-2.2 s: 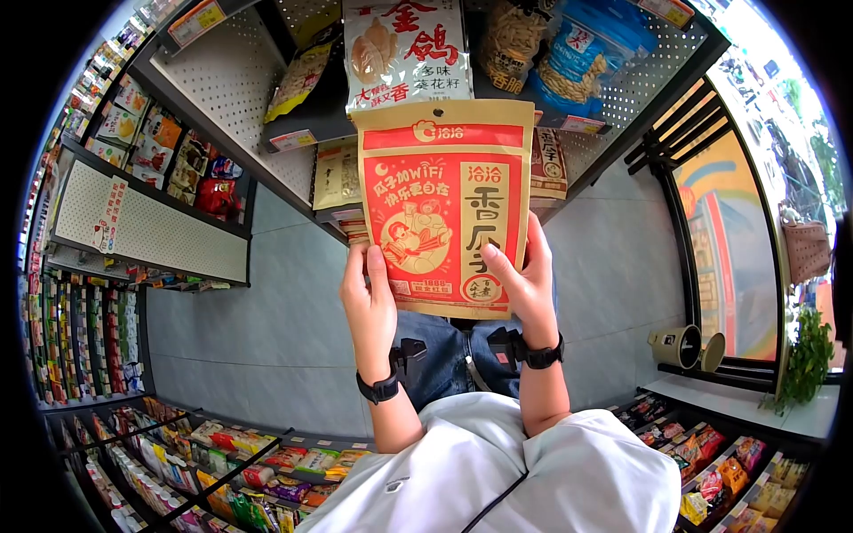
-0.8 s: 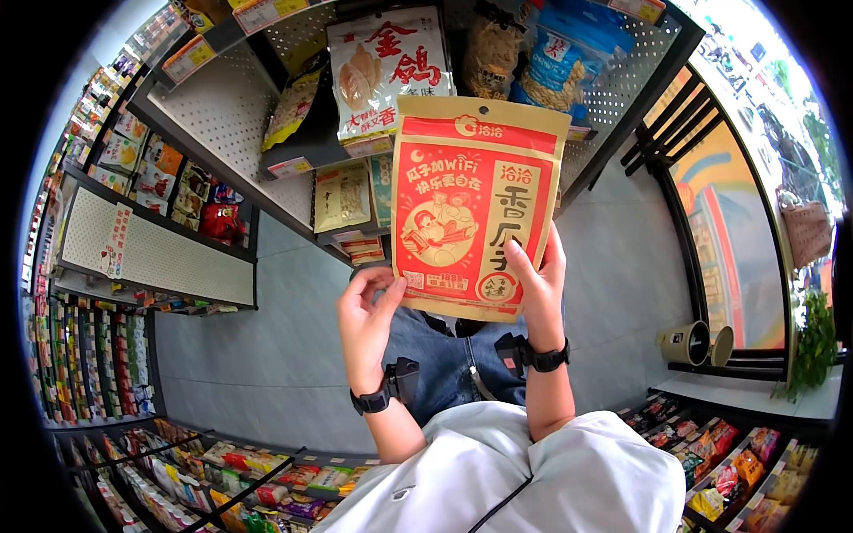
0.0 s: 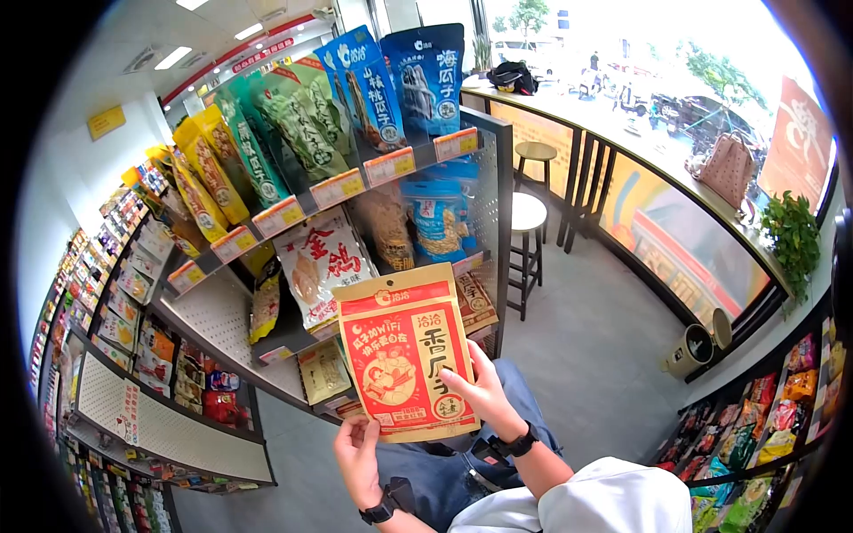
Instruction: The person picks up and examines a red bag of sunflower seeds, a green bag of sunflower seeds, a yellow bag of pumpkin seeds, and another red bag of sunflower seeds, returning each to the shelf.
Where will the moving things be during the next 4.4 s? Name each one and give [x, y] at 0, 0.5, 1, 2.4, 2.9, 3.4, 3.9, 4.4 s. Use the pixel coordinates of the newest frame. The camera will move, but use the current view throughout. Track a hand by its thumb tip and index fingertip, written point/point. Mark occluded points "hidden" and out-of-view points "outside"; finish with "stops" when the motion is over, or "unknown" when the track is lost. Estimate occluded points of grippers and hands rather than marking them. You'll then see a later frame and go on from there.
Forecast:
red and tan bag of sunflower seeds: [407, 356] [408, 352] [404, 357] [401, 363] [399, 365] [392, 371] [388, 379] [403, 363]
left hand: [377, 420]/[370, 420] [375, 417]/[370, 414] [373, 418]/[362, 415] [395, 422]/[369, 396] [394, 423]/[363, 396] [398, 426]/[358, 397] [401, 428]/[358, 399] [390, 429]/[368, 404]
right hand: [442, 373]/[447, 341] [443, 367]/[447, 337] [436, 364]/[437, 342] [433, 366]/[435, 347] [431, 369]/[433, 349] [426, 377]/[427, 351] [423, 381]/[423, 355] [438, 364]/[437, 347]

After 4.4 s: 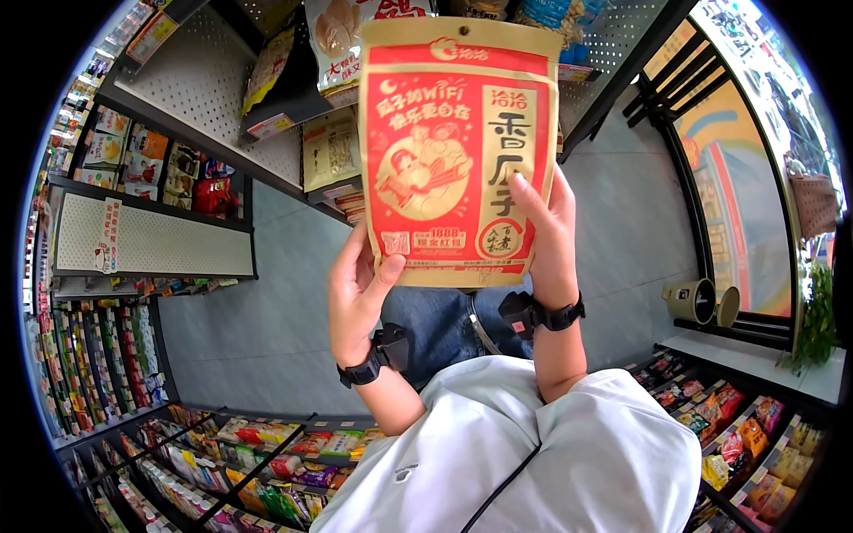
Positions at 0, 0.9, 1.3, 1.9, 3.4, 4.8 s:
red and tan bag of sunflower seeds: [456, 157] [447, 165] [449, 168] [446, 172] [454, 149] [458, 151]
left hand: [405, 257]/[379, 207] [431, 260]/[388, 194] [440, 260]/[389, 187] [445, 264]/[374, 188] [425, 267]/[394, 204] [375, 243]/[372, 243]
right hand: [514, 178]/[513, 151] [504, 188]/[507, 148] [505, 189]/[506, 147] [502, 194]/[502, 151] [513, 174]/[508, 156] [507, 176]/[512, 148]

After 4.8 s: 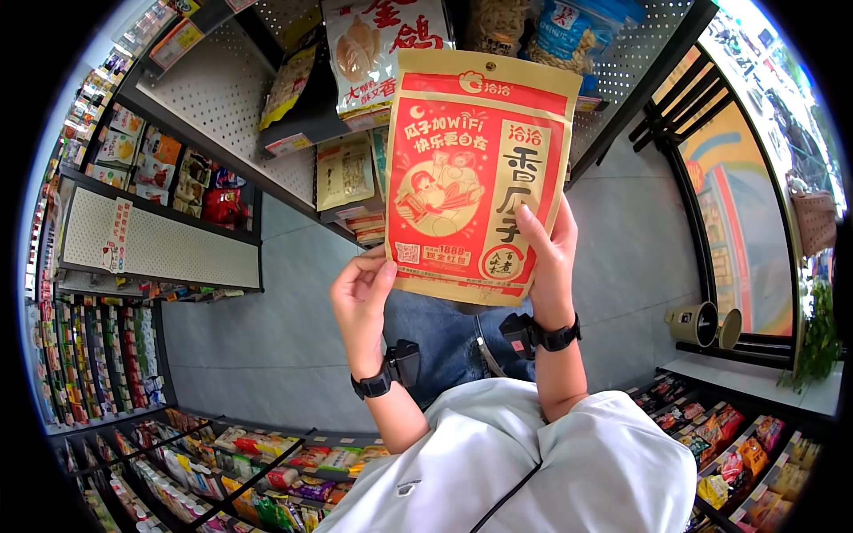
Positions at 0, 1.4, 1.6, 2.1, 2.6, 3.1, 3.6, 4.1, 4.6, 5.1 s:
red and tan bag of sunflower seeds: [475, 181] [451, 192] [450, 193] [436, 215] [455, 199] [445, 193] [438, 197] [438, 195] [382, 196] [404, 245]
left hand: [391, 265]/[388, 265] [393, 256]/[387, 243] [397, 261]/[377, 228] [410, 268]/[376, 221] [417, 271]/[393, 227] [434, 265]/[396, 214] [423, 259]/[381, 216] [410, 250]/[371, 217] [366, 258]/[322, 238] [384, 296]/[346, 255]
right hand: [519, 207]/[525, 180] [507, 212]/[510, 179] [506, 213]/[509, 181] [493, 233]/[491, 196] [510, 212]/[509, 184] [502, 215]/[505, 180] [499, 211]/[513, 162] [489, 223]/[505, 164] [467, 253]/[459, 197] [467, 259]/[466, 221]

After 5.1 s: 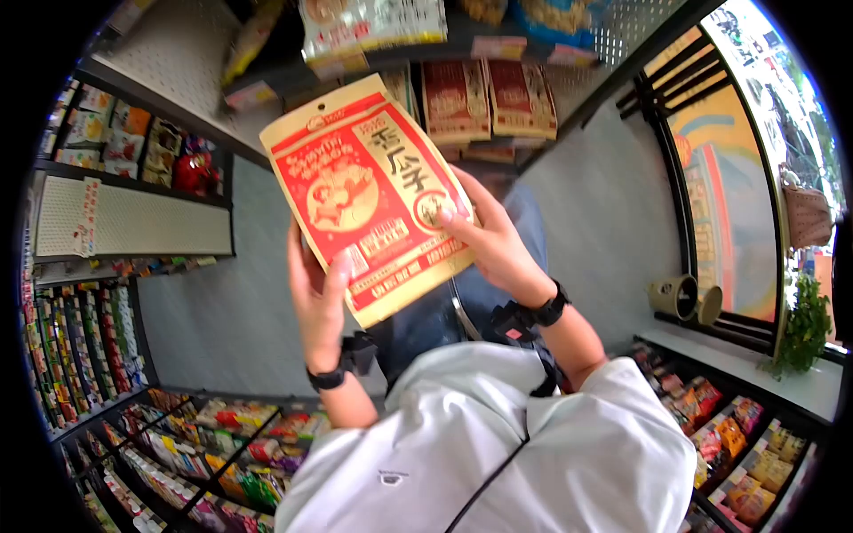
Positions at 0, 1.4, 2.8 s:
red and tan bag of sunflower seeds: [371, 197] [486, 168] hidden
left hand: [347, 255]/[307, 212] [366, 230]/[328, 188] [377, 238]/[372, 209]
right hand: [441, 213]/[442, 171] [497, 180]/[500, 170] [511, 281]/[476, 280]

